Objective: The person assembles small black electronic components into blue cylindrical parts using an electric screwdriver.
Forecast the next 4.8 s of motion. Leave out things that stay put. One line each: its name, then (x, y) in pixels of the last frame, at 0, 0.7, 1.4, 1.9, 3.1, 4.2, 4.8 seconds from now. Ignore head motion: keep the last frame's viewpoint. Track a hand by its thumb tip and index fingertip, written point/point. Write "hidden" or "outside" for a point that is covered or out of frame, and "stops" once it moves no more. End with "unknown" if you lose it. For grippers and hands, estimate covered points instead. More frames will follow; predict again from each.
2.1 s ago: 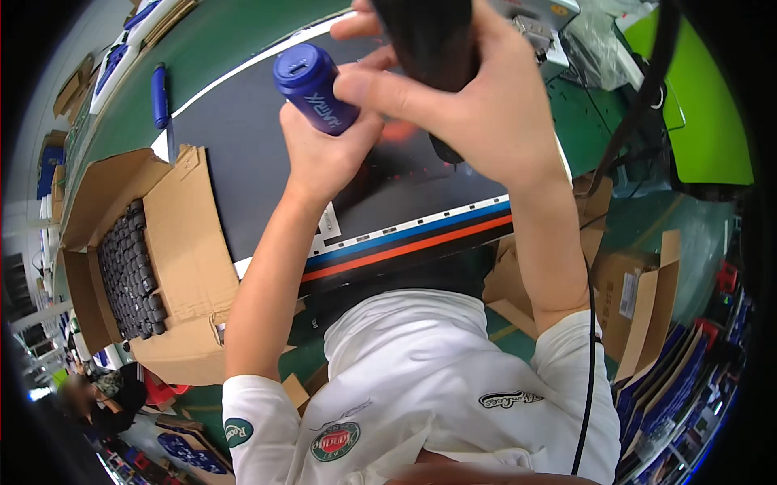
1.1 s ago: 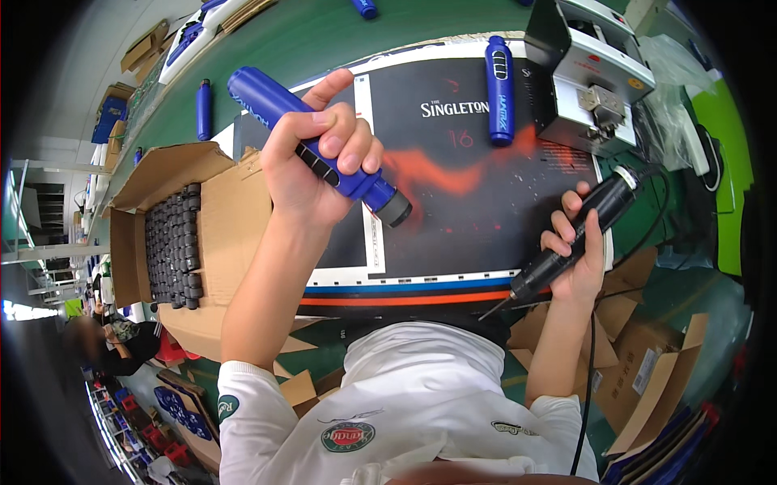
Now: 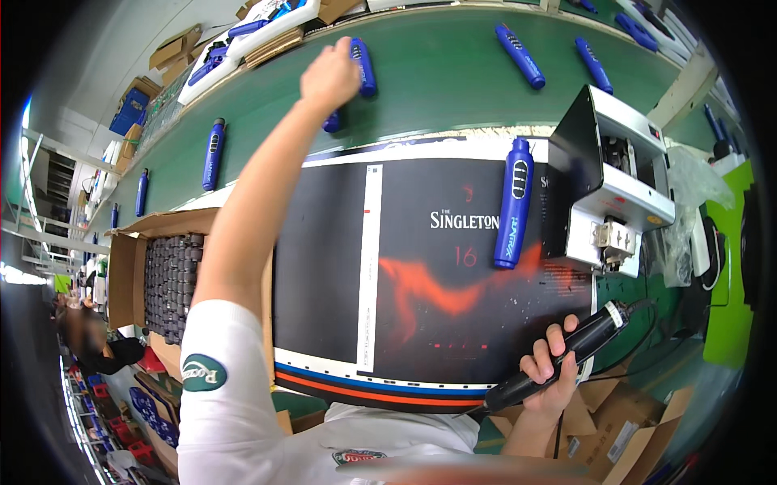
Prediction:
black electric screwdriver: (556, 358) (563, 358) (710, 345) (726, 261) (479, 426) (476, 364) (517, 371)
blue cylindrical housing: (362, 67) (391, 308) (427, 328) (427, 328) (429, 321) (438, 286) (481, 299)
left hand: (356, 61)/(345, 45) (364, 314)/(383, 267) (408, 341)/(432, 323) (406, 338)/(433, 320) (410, 346)/(434, 321) (205, 255)/(190, 244) (246, 337)/(248, 306)
right hand: (571, 356)/(570, 326) (604, 349)/(584, 312) unknown

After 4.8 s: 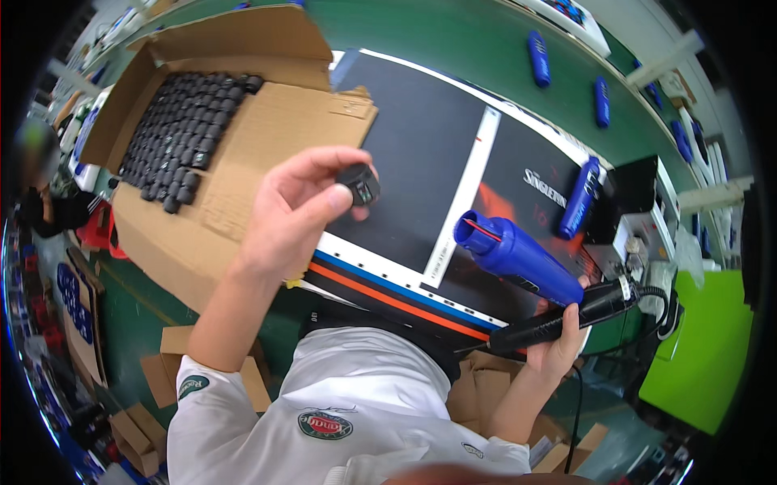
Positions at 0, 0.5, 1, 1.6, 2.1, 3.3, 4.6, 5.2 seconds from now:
black electric screwdriver: (565, 316) (582, 332) (588, 336) (638, 233) (600, 199) (574, 318) (590, 329) (693, 324)
blue cylindrical housing: (520, 258) (535, 276) (538, 283) (564, 226) (553, 198) (509, 94) (329, 13) (329, 13)
blue cylindrical housing: (539, 58) (539, 58) (539, 58) (539, 58) (539, 58) (539, 58) (407, 218) (421, 238)
small black electronic component: (358, 186) (477, 235) (483, 242) (501, 237) hidden (563, 197) (495, 23) hidden
left hand: (349, 195)/(367, 159) (439, 253)/(452, 201) (442, 260)/(457, 212) (469, 232)/(490, 209) (531, 236)/(544, 215) (529, 101)/(554, 102) (458, 237)/(494, 215) (466, 256)/(503, 244)
right hand: (569, 307)/(581, 281) (577, 326)/(593, 300) (576, 333)/(597, 305) (579, 234)/(611, 208) (553, 235)/(596, 193) (590, 310)/(587, 282) (624, 336)/(613, 303) (715, 379)/(724, 311)

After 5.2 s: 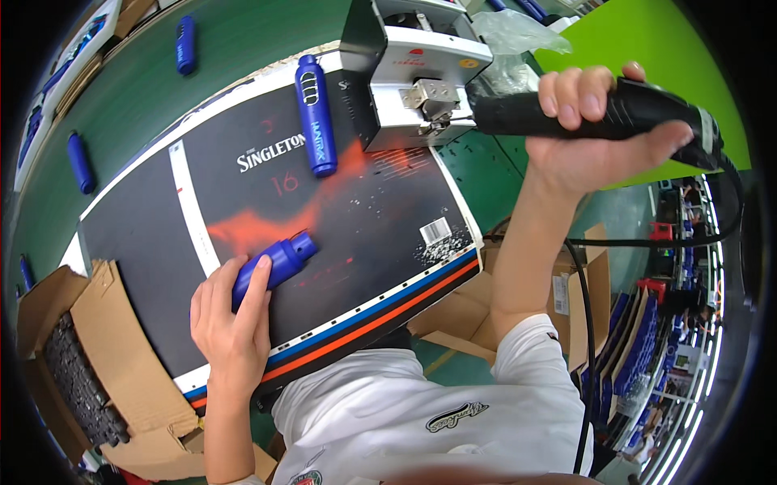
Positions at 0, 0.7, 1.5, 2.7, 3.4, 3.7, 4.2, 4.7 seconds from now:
black electric screwdriver: (595, 115) (558, 121) (361, 284) (333, 300) (378, 270) (431, 257) (447, 257) (446, 261)
blue cylindrical housing: (270, 267) (266, 274) (266, 276) (236, 268) (294, 240) (339, 235) (345, 259) (347, 263)
small black electronic component: hidden hidden hidden hidden (111, 314) (189, 325) (225, 320) (234, 317)
left hand: (260, 295)/(266, 262) (271, 294)/(276, 259) (271, 293)/(270, 262) (210, 371)/(141, 289) (100, 361)/(79, 322) (164, 387)/(135, 345) (203, 372)/(166, 344) (211, 368)/(186, 339)
right hand: (690, 160)/(633, 65) (687, 130)/(586, 25) (542, 448)/(312, 249) (312, 299)/(309, 245) (353, 272)/(363, 206) (411, 259)/(425, 192) (422, 273)/(433, 200) (418, 279)/(433, 205)

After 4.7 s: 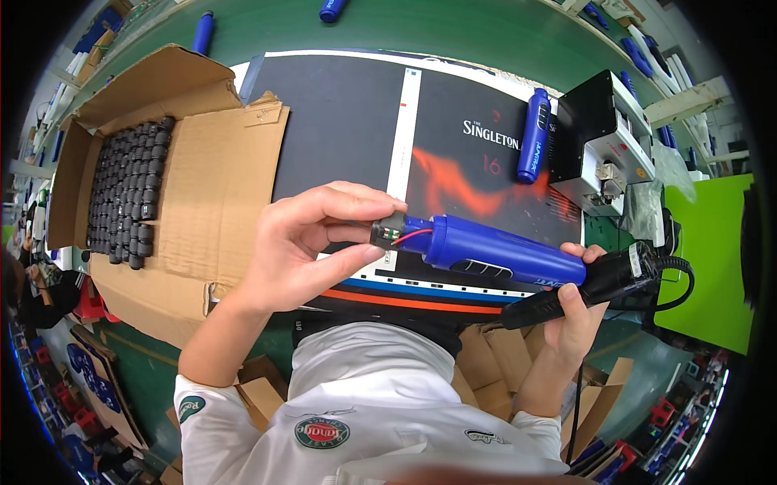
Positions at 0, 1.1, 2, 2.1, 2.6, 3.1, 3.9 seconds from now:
black electric screwdriver: (580, 286) (668, 255) (568, 115) (601, 162) (599, 231) (543, 264) (548, 267)
blue cylindrical housing: (492, 252) (629, 348) (448, 110) (424, 113) (428, 101) (446, 30) (221, 42)
blue cylindrical housing: (333, 7) (333, 7) (333, 7) (333, 7) (333, 7) (333, 7) (258, 3)
small black electronic component: (387, 230) (433, 164) (426, 172) (425, 172) (422, 175) (456, 96) outside
left hand: (371, 253)/(385, 211) (422, 196)/(433, 153) (496, 151)/(502, 136) (482, 150)/(488, 143) (472, 127)/(482, 110) (489, 69)/(498, 41) (263, 14)/(250, 9)
right hand: (562, 287)/(588, 246) (662, 216)/(689, 191) (527, 146)/(557, 109) (567, 145)/(577, 115) (619, 204)/(618, 172) (561, 245)/(550, 218) (560, 257)/(548, 235)

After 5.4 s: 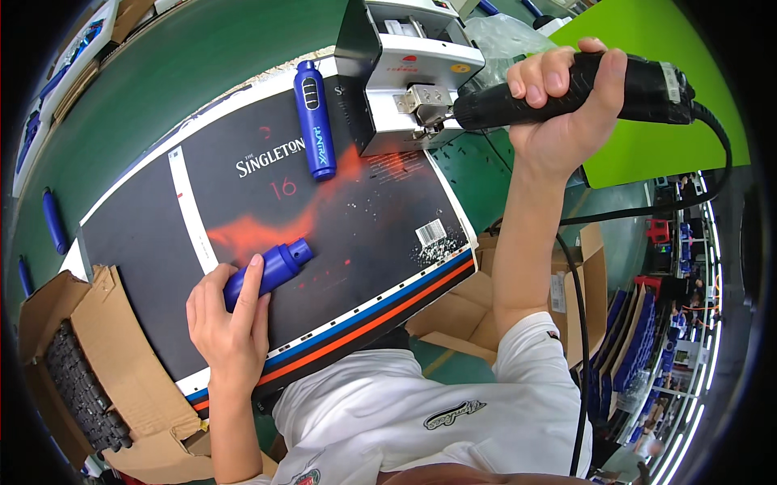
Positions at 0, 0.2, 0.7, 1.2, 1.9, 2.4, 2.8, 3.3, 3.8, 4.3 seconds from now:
black electric screwdriver: (571, 92) (578, 93) (527, 90) (412, 251) (264, 323) (464, 221) (346, 309) (326, 314) (372, 288) (470, 268)
blue cylindrical housing: (263, 273) (263, 275) (262, 276) (246, 284) (237, 292) (235, 292) (131, 405) (180, 370) (204, 369) (294, 330)
small black electronic component: hidden hidden hidden hidden hidden hidden hidden hidden (138, 407) (233, 336)
left hand: (259, 297)/(259, 259) (258, 298)/(257, 259) (260, 302)/(256, 264) (271, 295)/(262, 258) (269, 296)/(259, 262) (267, 294)/(257, 259) (200, 365)/(159, 298) (118, 424)/(103, 424) (138, 421)/(119, 393) (240, 353)/(212, 315)
right hand: (630, 68)/(585, 39) (650, 81)/(600, 41) (565, 46)/(515, 36) (639, 329)/(457, 178) (309, 430)/(261, 285) (646, 230)/(530, 119) (332, 298)/(323, 264) (313, 300)/(292, 260) (363, 274)/(346, 221) (449, 272)/(464, 216)

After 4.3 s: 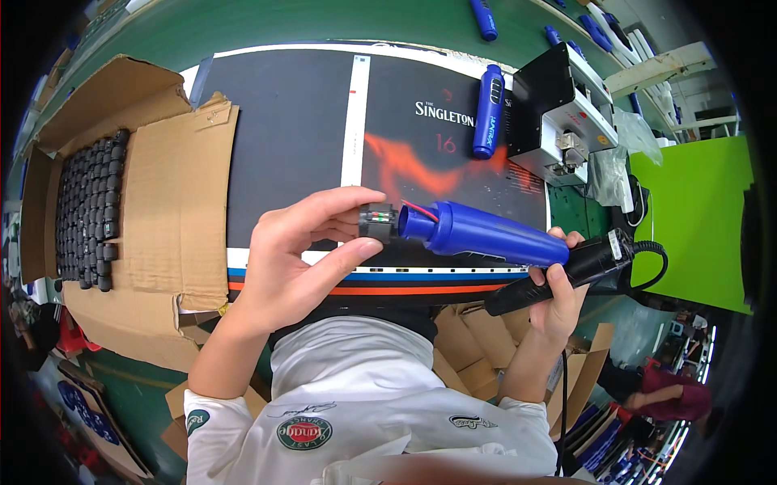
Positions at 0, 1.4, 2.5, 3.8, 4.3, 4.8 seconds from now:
black electric screwdriver: (561, 274) (625, 286) (611, 196) (511, 225) (478, 210) (464, 220)
blue cylindrical housing: (483, 233) (516, 230) (437, 128) (374, 101) (359, 102) (428, 193)
small black electronic component: (378, 222) (389, 215) hidden (415, 193) (377, 202) (362, 276)
left hand: (368, 243)/(373, 191) (379, 234)/(395, 197) (461, 162)/(457, 154) (407, 57)/(392, 71) (406, 42)/(378, 57) (482, 164)/(458, 162)
right hand: (550, 268)/(570, 237) (586, 278)/(631, 221) (558, 166)/(584, 116) (564, 207)/(535, 197) (505, 199)/(492, 232) (511, 169)/(515, 130)

